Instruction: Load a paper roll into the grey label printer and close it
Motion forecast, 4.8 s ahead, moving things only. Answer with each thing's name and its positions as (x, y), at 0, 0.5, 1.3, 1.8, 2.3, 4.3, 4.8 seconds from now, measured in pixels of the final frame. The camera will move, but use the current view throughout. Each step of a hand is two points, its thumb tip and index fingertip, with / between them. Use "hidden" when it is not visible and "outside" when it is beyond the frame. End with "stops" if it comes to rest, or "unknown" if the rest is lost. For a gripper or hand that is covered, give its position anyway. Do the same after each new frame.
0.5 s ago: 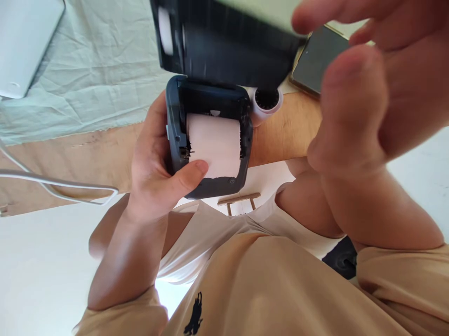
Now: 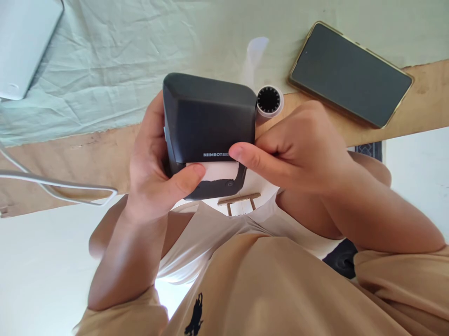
grey label printer: (209, 135) (203, 135) (193, 131) (192, 132) (191, 131) (179, 139) (192, 134)
white paper roll with narrow core: (217, 172) (209, 170) (203, 170) (201, 169) (200, 167) hidden (315, 20)
left hand: (204, 169)/(186, 122) (189, 144)/(192, 115) (177, 147)/(186, 120) (149, 132)/(193, 120) (135, 107)/(171, 139) (148, 122)/(177, 130) (129, 108)/(191, 109)
right hand: (227, 139)/(291, 165) (206, 149)/(272, 164) (213, 131)/(251, 171) stops

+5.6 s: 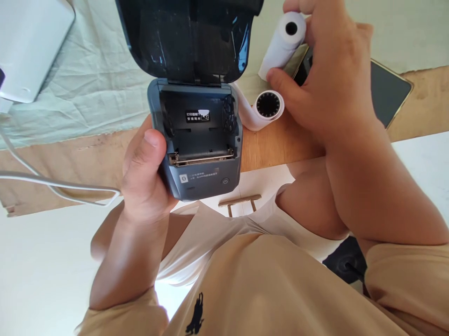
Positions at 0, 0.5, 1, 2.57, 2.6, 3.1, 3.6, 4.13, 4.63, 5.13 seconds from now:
grey label printer: (196, 137) (199, 135) (201, 135) (200, 148) (200, 148) (196, 137) (206, 137) (201, 139) stops
thin paper roll with wide black core: (265, 108) (265, 107) (268, 110) (209, 115) (210, 114) (200, 139) (208, 146) (210, 180) (207, 176) (207, 176)
left hand: (139, 114)/(195, 124) (152, 121)/(206, 116) (147, 118)/(205, 107) (160, 137)/(199, 107) (158, 137)/(199, 108) (193, 172)/(179, 92) (202, 172)/(185, 97) (177, 155)/(188, 119) (189, 148)/(194, 124) (190, 149)/(194, 122)
right hand: (279, 77)/(280, 17) (256, 133)/(251, 97) (264, 124)/(255, 108) (207, 109)/(200, 100) (207, 109)/(200, 100) (207, 178)/(207, 156) (267, 124)/(293, 129) (205, 150)/(207, 92) (216, 153)/(214, 87) (215, 153)/(212, 88)

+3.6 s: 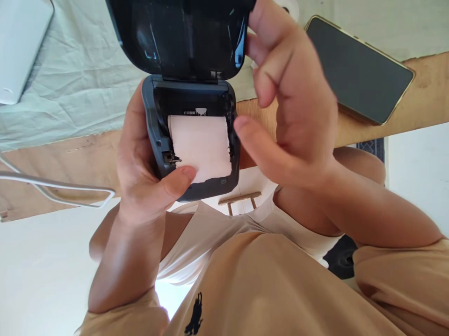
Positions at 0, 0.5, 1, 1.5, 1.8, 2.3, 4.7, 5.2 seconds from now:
grey label printer: (193, 135) (190, 137) (190, 137) (190, 137) (190, 138) (192, 138) (205, 142) (199, 138)
thin paper roll with wide black core: (200, 145) (203, 179) (200, 176) (200, 176) (200, 177) (201, 176) (215, 145) (230, 150)
left hand: (193, 172)/(171, 93) (161, 155)/(175, 116) (175, 148)/(183, 122) (176, 148)/(183, 119) (178, 150)/(183, 119) (169, 145)/(181, 113) (180, 163)/(205, 118) unknown
right hand: (257, 119)/(284, 124) (192, 148)/(196, 88) (206, 151)/(204, 82) (205, 152)/(201, 83) (205, 153)/(202, 80) (206, 152)/(202, 82) (228, 138)/(216, 117) (239, 145)/(207, 129)

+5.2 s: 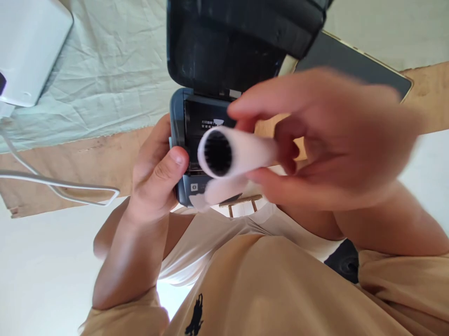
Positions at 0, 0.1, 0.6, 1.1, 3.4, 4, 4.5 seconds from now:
grey label printer: (207, 141) (206, 140) (204, 137) (203, 137) (202, 158) (204, 138) (206, 140)
white paper roll with narrow core: (280, 49) (280, 49) (280, 49) (280, 49) (207, 133) (209, 142) (211, 146)
thin paper roll with wide black core: (237, 153) (257, 118) (319, 7) (304, 42) stops

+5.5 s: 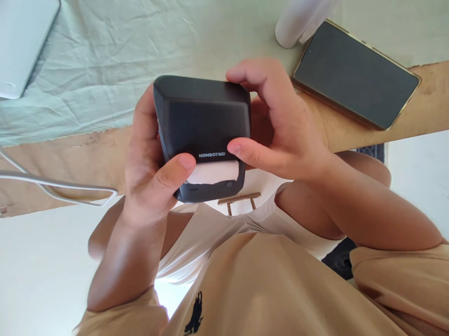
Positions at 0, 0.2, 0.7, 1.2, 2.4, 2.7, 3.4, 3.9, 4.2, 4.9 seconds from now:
grey label printer: (204, 136) (205, 135) (205, 136) (205, 136) (205, 136) (204, 131) (202, 129) (200, 130) (198, 129) (210, 136)
white paper roll with narrow core: (214, 173) (214, 171) (214, 170) (214, 170) (213, 172) (210, 171) (206, 168) (206, 167) (204, 168) (216, 135)
left hand: (190, 172)/(183, 102) (194, 171)/(187, 103) (191, 170)/(187, 100) (190, 168)/(183, 103) (192, 157)/(181, 93) (157, 114)/(186, 117) (127, 93)/(189, 121) (148, 106)/(174, 146) (149, 107)/(169, 152) (162, 125)/(195, 93)
right hand: (226, 145)/(217, 92) (224, 148)/(222, 94) (223, 148)/(220, 97) (223, 148)/(217, 90) (225, 151)/(218, 92) (222, 154)/(212, 79) (229, 161)/(209, 80) (238, 178)/(216, 75) (227, 166)/(208, 77) (280, 94)/(303, 82)

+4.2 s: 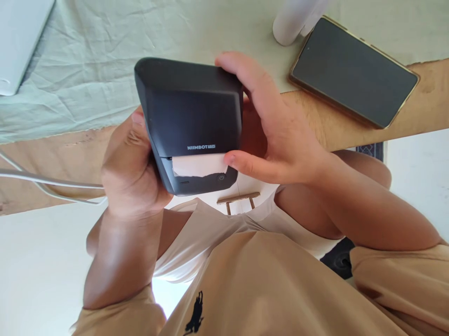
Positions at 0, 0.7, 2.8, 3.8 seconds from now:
grey label printer: (193, 126) (205, 134) (194, 132) (196, 133)
white paper roll with narrow core: (199, 165) (212, 133) (253, 75) (253, 75)
thin paper roll with wide black core: (293, 21) (293, 21) (293, 21) (292, 45)
left hand: (143, 104)/(163, 149) (154, 121)/(190, 90) (147, 127)/(183, 90) (144, 123)/(177, 83)
right hand: (222, 163)/(202, 73) (273, 89)/(297, 77) (340, 34)/outside (286, 80)/(276, 35)

